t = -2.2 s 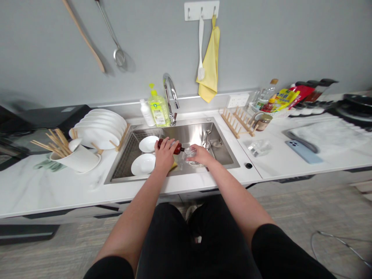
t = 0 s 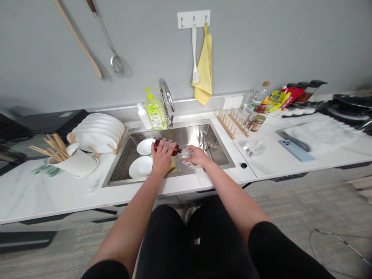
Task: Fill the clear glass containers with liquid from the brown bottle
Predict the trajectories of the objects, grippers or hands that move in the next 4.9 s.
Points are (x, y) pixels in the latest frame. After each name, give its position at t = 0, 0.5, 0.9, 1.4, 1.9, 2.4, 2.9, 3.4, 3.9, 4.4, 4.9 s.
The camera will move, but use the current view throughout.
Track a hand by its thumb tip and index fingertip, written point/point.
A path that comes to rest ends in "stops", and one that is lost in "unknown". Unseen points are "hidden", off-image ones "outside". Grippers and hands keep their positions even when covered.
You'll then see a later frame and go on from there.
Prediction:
brown bottle: (166, 147) (167, 146) (169, 141) (171, 139) (172, 138) (174, 135) (175, 133) (176, 131) (176, 132) (168, 141) (168, 148)
left hand: (168, 154)/(176, 144) (168, 153)/(177, 143) (171, 149)/(179, 140) (173, 147)/(181, 139) (175, 145)/(184, 138) (177, 143)/(186, 137) (179, 143)/(189, 139) (180, 142)/(191, 139) (179, 143)/(191, 139) (171, 148)/(181, 138) (171, 154)/(166, 139)
right hand: (183, 161)/(185, 151) (183, 161)/(185, 150) (184, 158)/(187, 148) (184, 158)/(187, 147) (184, 156)/(188, 146) (184, 156)/(188, 145) (184, 155)/(187, 144) (185, 155)/(188, 143) (184, 156)/(187, 144) stops

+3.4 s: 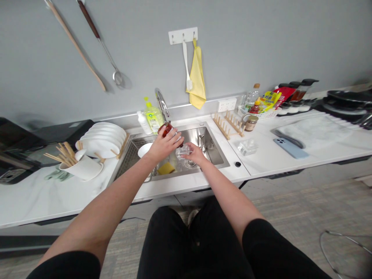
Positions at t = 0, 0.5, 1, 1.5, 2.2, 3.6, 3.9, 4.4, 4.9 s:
brown bottle: (171, 135) (170, 135) (164, 144) (165, 150) (157, 163) (159, 165) (156, 168) (177, 197) (187, 208)
clear square glass container: (183, 152) (183, 152) (181, 154) (181, 153) (184, 154) (201, 176) stops
left hand: (175, 145)/(185, 141) (174, 145)/(185, 141) (167, 150)/(175, 141) (168, 156)/(163, 142) (165, 166)/(153, 157) (165, 167)/(153, 157) (164, 171)/(150, 161) (187, 207)/(170, 189) (102, 194)/(96, 189)
right hand: (181, 157)/(184, 146) (180, 157)/(183, 146) (179, 159)/(182, 148) (179, 159)/(182, 148) (183, 160)/(187, 149) (203, 184)/(203, 164) (204, 186)/(207, 162) (173, 218)/(182, 183) (179, 219)/(188, 189)

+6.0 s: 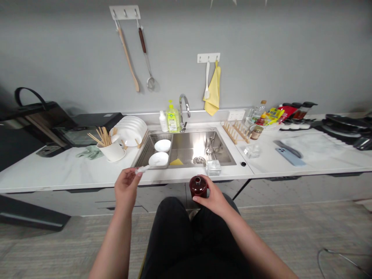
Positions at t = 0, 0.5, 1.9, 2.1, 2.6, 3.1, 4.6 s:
brown bottle: (198, 188) (204, 195) (206, 204) (204, 203) (207, 216) (207, 206) (224, 185)
white pump cap with tube: (141, 170) (180, 183) (197, 186) (195, 187) (196, 192) (198, 183) (216, 169)
left hand: (140, 173)/(135, 171) (181, 187)/(178, 183) (198, 193)/(193, 175) (202, 197)/(196, 177) (202, 202)/(198, 180) (205, 190)/(203, 175) (222, 169)/(223, 161)
right hand: (194, 198)/(198, 177) (198, 205)/(201, 181) (197, 214)/(201, 186) (195, 214)/(200, 186) (205, 228)/(197, 193) (201, 218)/(198, 191) (218, 193)/(214, 168)

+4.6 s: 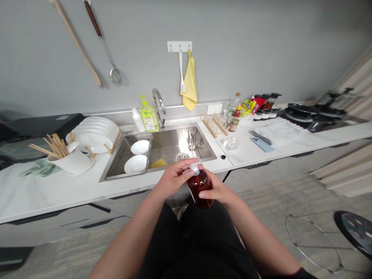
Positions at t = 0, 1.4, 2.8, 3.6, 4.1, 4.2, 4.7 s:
brown bottle: (201, 188) (197, 182) (245, 145) stops
white pump cap with tube: (195, 168) (176, 160) (193, 156) (191, 159) (193, 158) stops
left hand: (198, 171)/(200, 161) (184, 160)/(176, 151) (197, 157)/(198, 149) (198, 162)/(197, 156) (198, 163)/(195, 149) stops
right hand: (196, 196)/(191, 168) (190, 193)/(195, 169) (237, 146)/(250, 139) (214, 166)/(219, 154) (193, 172)/(196, 156) stops

